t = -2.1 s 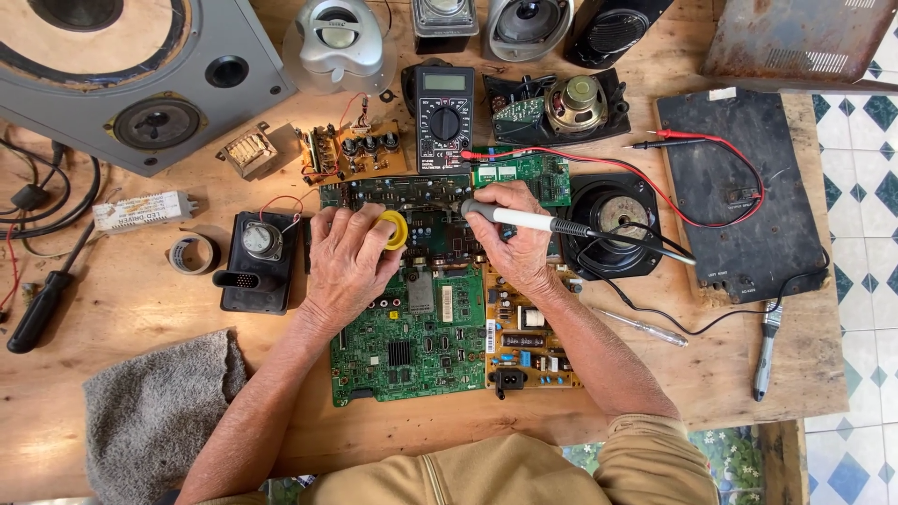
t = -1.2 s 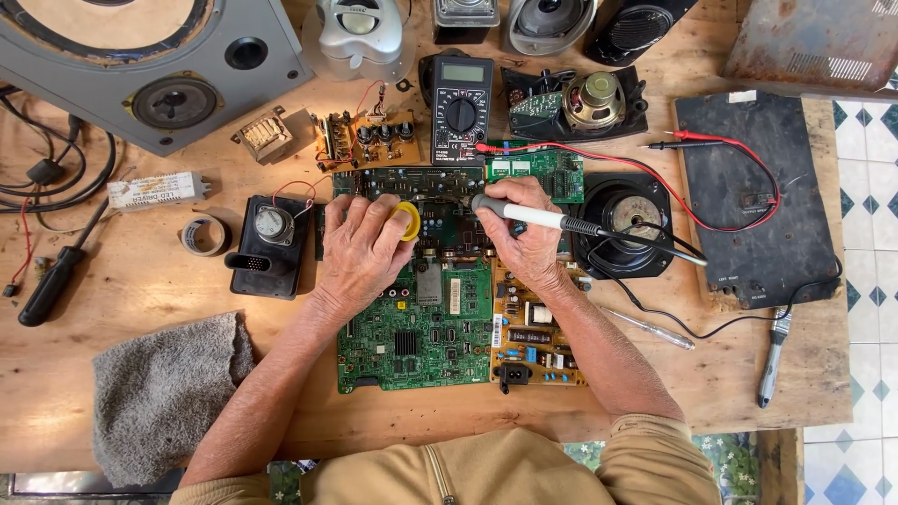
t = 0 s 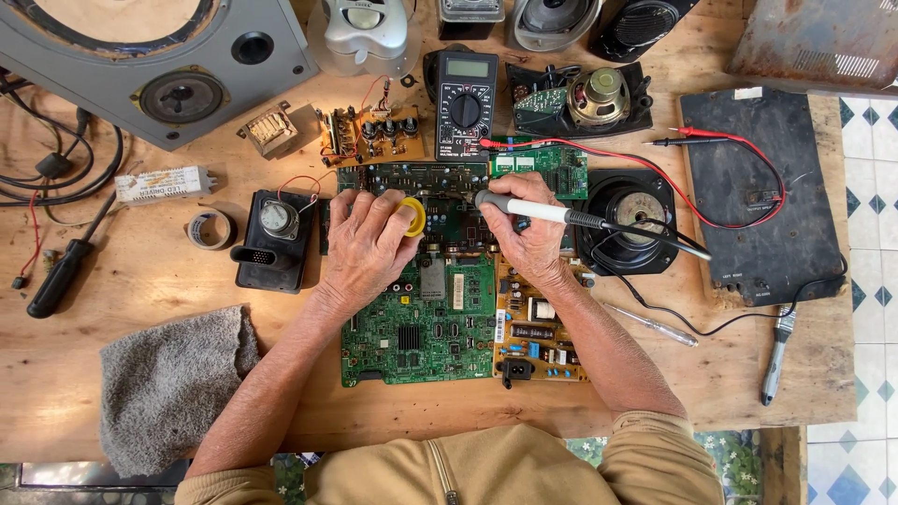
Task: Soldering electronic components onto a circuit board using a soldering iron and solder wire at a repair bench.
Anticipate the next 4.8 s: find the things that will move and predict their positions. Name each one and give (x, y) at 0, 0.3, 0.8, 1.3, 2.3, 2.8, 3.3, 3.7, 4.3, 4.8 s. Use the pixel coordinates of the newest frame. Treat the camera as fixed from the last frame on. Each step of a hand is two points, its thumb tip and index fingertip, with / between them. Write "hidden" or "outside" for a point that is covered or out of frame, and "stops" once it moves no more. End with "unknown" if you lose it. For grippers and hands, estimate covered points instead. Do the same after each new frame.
yellow solder wire spool: (408, 216) (406, 215) (405, 215) (406, 214) (404, 214) (397, 230) stops
left hand: (413, 223)/(409, 215) (411, 221)/(408, 214) (409, 220)/(406, 213) (410, 221)/(409, 213) (410, 220)/(405, 211) (402, 240)/(397, 227) stops

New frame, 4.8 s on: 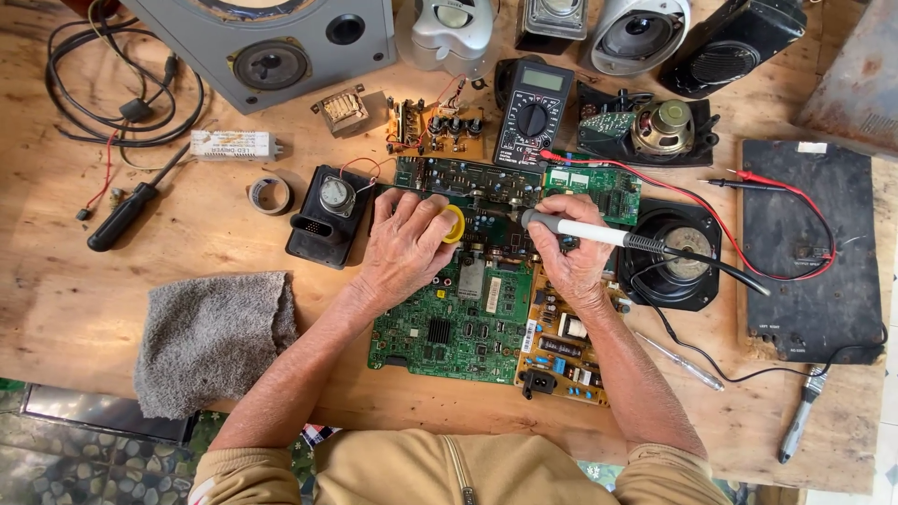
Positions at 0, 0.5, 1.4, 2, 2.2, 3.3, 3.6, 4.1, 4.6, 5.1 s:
white and grey soldering iron: (588, 230) (589, 232) (588, 232) (587, 231) (586, 232) (585, 232) (589, 231) (578, 248) (564, 255) (568, 256)
left hand: (454, 230)/(452, 222) (457, 231)/(452, 222) (452, 234)/(447, 223) (449, 233)/(446, 221) (448, 234)/(446, 221) (447, 233)/(446, 223) (445, 234)/(446, 222) (440, 242)/(447, 225) stops
right hand: (534, 218)/(549, 203) (535, 215)/(549, 203) (535, 219)/(548, 203) (534, 219)/(547, 204) (534, 220)/(546, 205) (532, 218)/(544, 205) (535, 218)/(546, 205) (523, 234)/(535, 219) (514, 239)/(524, 222) (515, 239)/(526, 223)

